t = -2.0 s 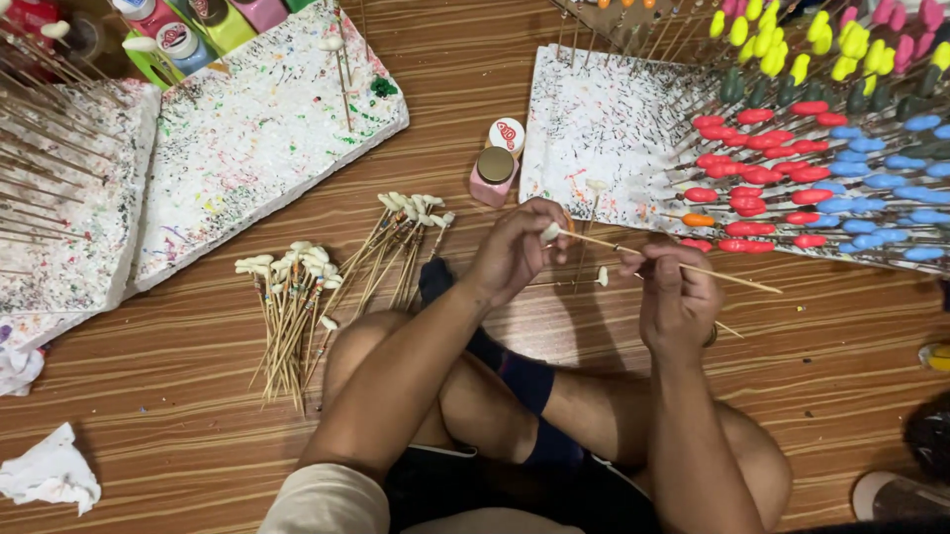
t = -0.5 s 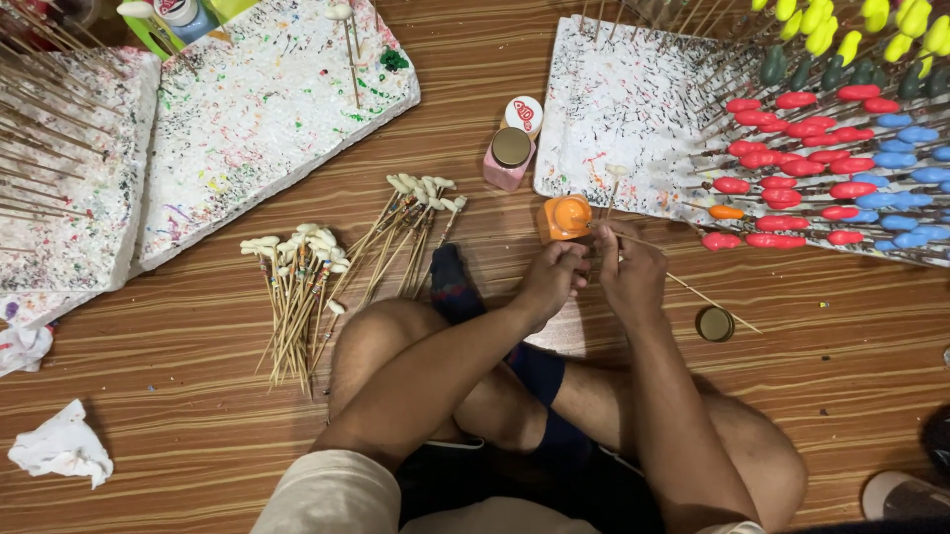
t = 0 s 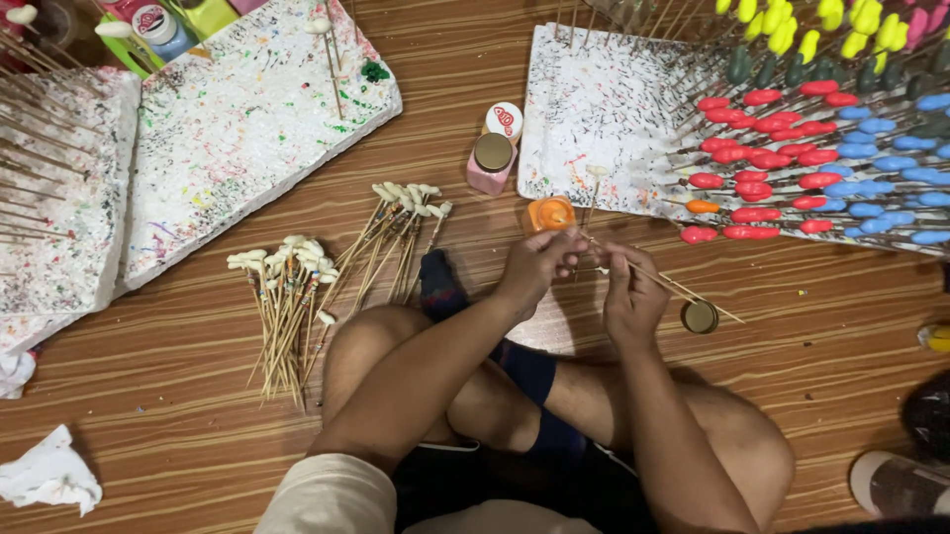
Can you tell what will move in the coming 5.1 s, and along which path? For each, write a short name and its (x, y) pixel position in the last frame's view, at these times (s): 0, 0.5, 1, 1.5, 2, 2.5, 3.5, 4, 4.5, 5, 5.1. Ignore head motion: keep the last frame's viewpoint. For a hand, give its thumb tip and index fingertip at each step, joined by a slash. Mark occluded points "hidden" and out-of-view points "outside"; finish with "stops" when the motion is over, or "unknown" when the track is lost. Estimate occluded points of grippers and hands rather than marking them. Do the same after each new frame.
wooden skewer with oval tip: (638, 268) (578, 240) (571, 230) (570, 231) (574, 234) (577, 229) (576, 223) (576, 224) (581, 226) (580, 225) (572, 232)
left hand: (573, 232)/(579, 233) (574, 236)/(576, 232) (567, 257)/(572, 261) (543, 240)/(533, 202) stops
right hand: (624, 255)/(607, 245) (602, 270)/(601, 264) (581, 254)/(570, 232) (579, 252)/(566, 234) (582, 251)/(573, 236) (587, 251)/(578, 232) (584, 250)/(577, 234) (585, 250)/(578, 236) (590, 251)/(582, 234) (587, 249)/(577, 235) (578, 256)/(573, 241)

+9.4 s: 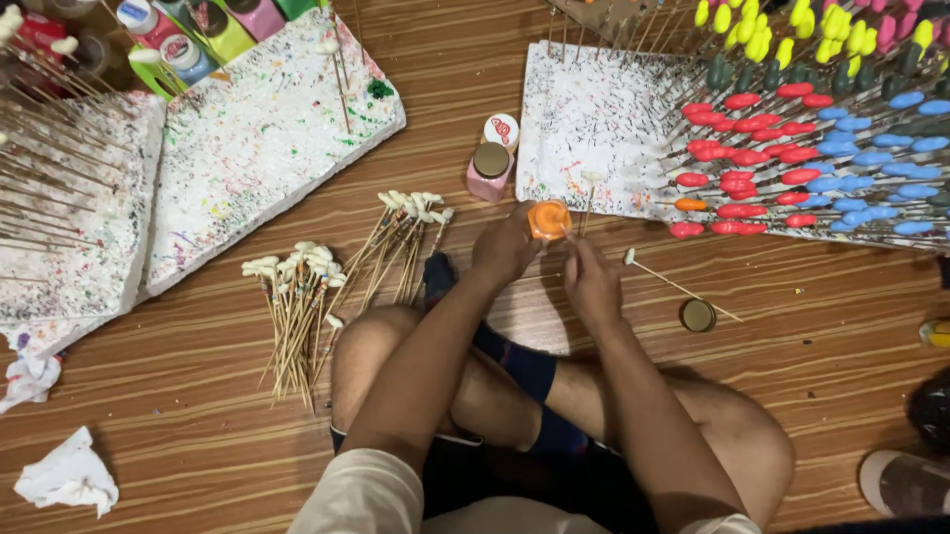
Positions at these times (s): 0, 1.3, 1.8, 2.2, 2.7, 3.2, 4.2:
wooden skewer with oval tip: (567, 234) (569, 240) (566, 236) (567, 237) (586, 234) (629, 241) (623, 254)
left hand: (537, 243)/(530, 206) (541, 242)/(534, 204) (541, 242)/(534, 205) (542, 242)/(534, 206) (540, 243)/(528, 206) (585, 276)/(598, 262) (589, 256)/(593, 253)
right hand: (575, 256)/(566, 240) (571, 256)/(568, 234) (567, 260)/(564, 237) (569, 258)/(565, 241) (590, 250)/(588, 236) (617, 245)/(623, 235) (607, 252)/(611, 243)

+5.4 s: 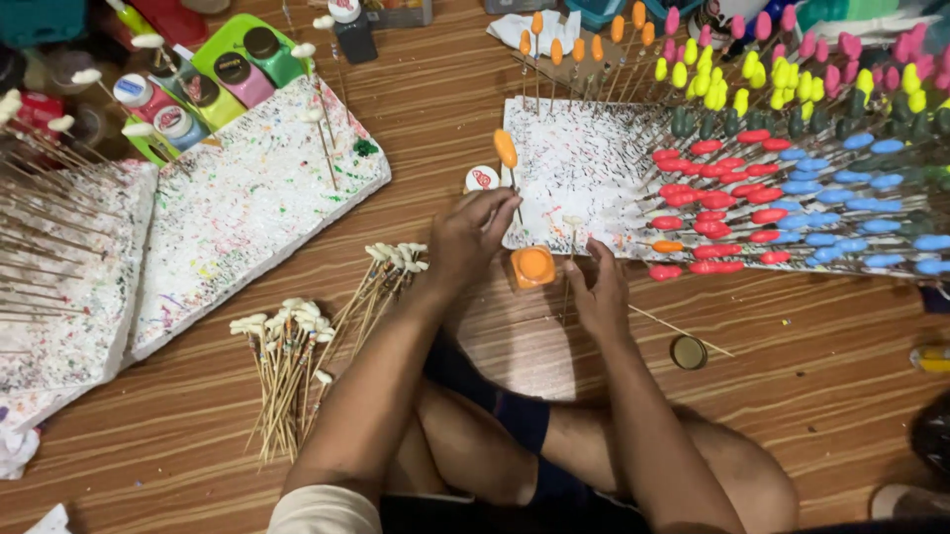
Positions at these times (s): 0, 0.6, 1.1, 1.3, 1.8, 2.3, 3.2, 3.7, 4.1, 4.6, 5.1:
wooden skewer with oval tip: (514, 184) (506, 19) (506, 30) (503, 29) (512, 39) (505, 40) (499, 54) stops
wooden skewer with oval tip: (675, 328) (675, 328) (675, 328) (675, 328) (675, 328) (675, 328) (675, 328) (666, 303) (667, 305) (574, 284) (555, 268)
left hand: (516, 203)/(517, 197) (508, 61)/(506, 55) (507, 72)/(505, 64) (503, 67)/(503, 62) (508, 79)/(508, 73) (505, 79)/(505, 77) (506, 244)/(505, 224) (532, 281)/(538, 257) (541, 289)/(545, 266) (541, 262)/(560, 249) (533, 241)/(553, 234)
right hand: (568, 264)/(592, 243) (567, 249)/(592, 226) (560, 224)/(582, 201) (560, 223)/(581, 200) (559, 224)/(582, 202) (558, 222)/(581, 200) (596, 282)/(592, 265) (637, 290)/(640, 284) (624, 287)/(629, 282) (573, 282)/(575, 276) (557, 274)/(556, 268)

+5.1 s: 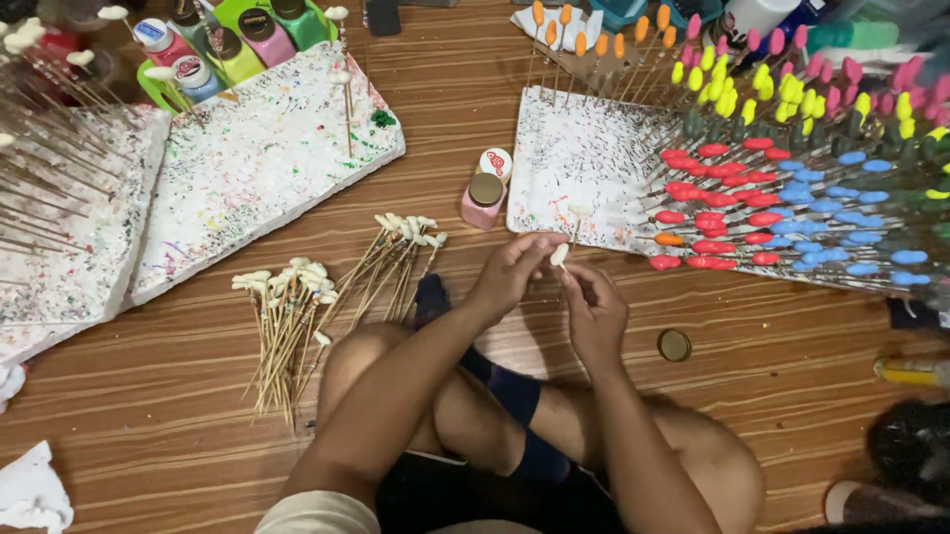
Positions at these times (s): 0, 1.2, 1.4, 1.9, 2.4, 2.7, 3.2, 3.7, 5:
wooden skewer with oval tip: (564, 268) (581, 305) (585, 300) (615, 280) (587, 276) (582, 274) (583, 276) (600, 288) (559, 271)
left hand: (542, 242)/(561, 237) (517, 223)/(531, 226) (512, 221)/(527, 226) (538, 268)/(544, 272) (551, 293)/(549, 295) (550, 295)/(552, 297) (549, 294)/(553, 298) (553, 281)/(560, 286) (548, 288)/(557, 287)
right hand: (562, 276)/(562, 269) (582, 290)/(562, 264) (583, 288)/(563, 260) (587, 267)/(579, 258) (567, 268)/(560, 263) (564, 268)/(558, 262) (563, 269)/(557, 262) (576, 275)/(568, 270) (562, 290)/(555, 266)

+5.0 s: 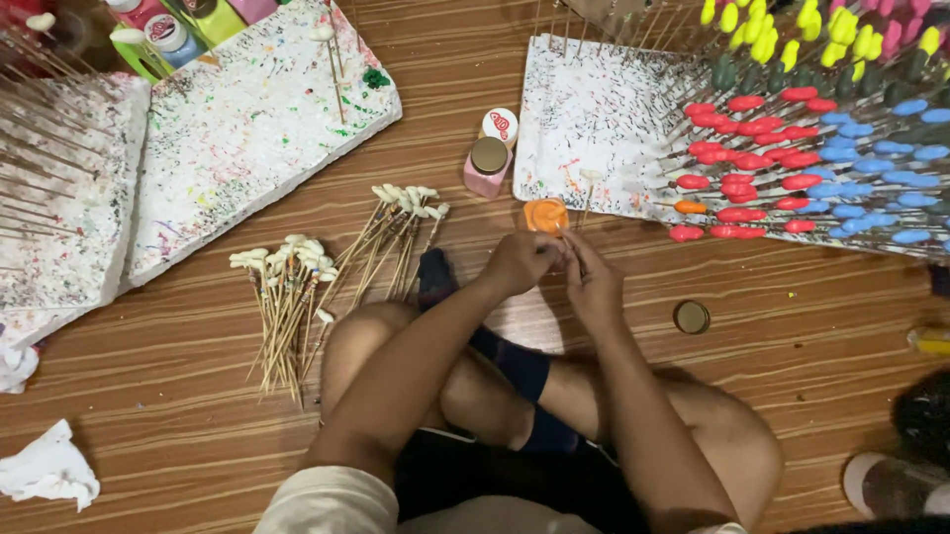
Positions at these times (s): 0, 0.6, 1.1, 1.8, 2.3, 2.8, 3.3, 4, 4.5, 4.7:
left hand: (554, 255)/(564, 253) (536, 243)/(523, 210) stops

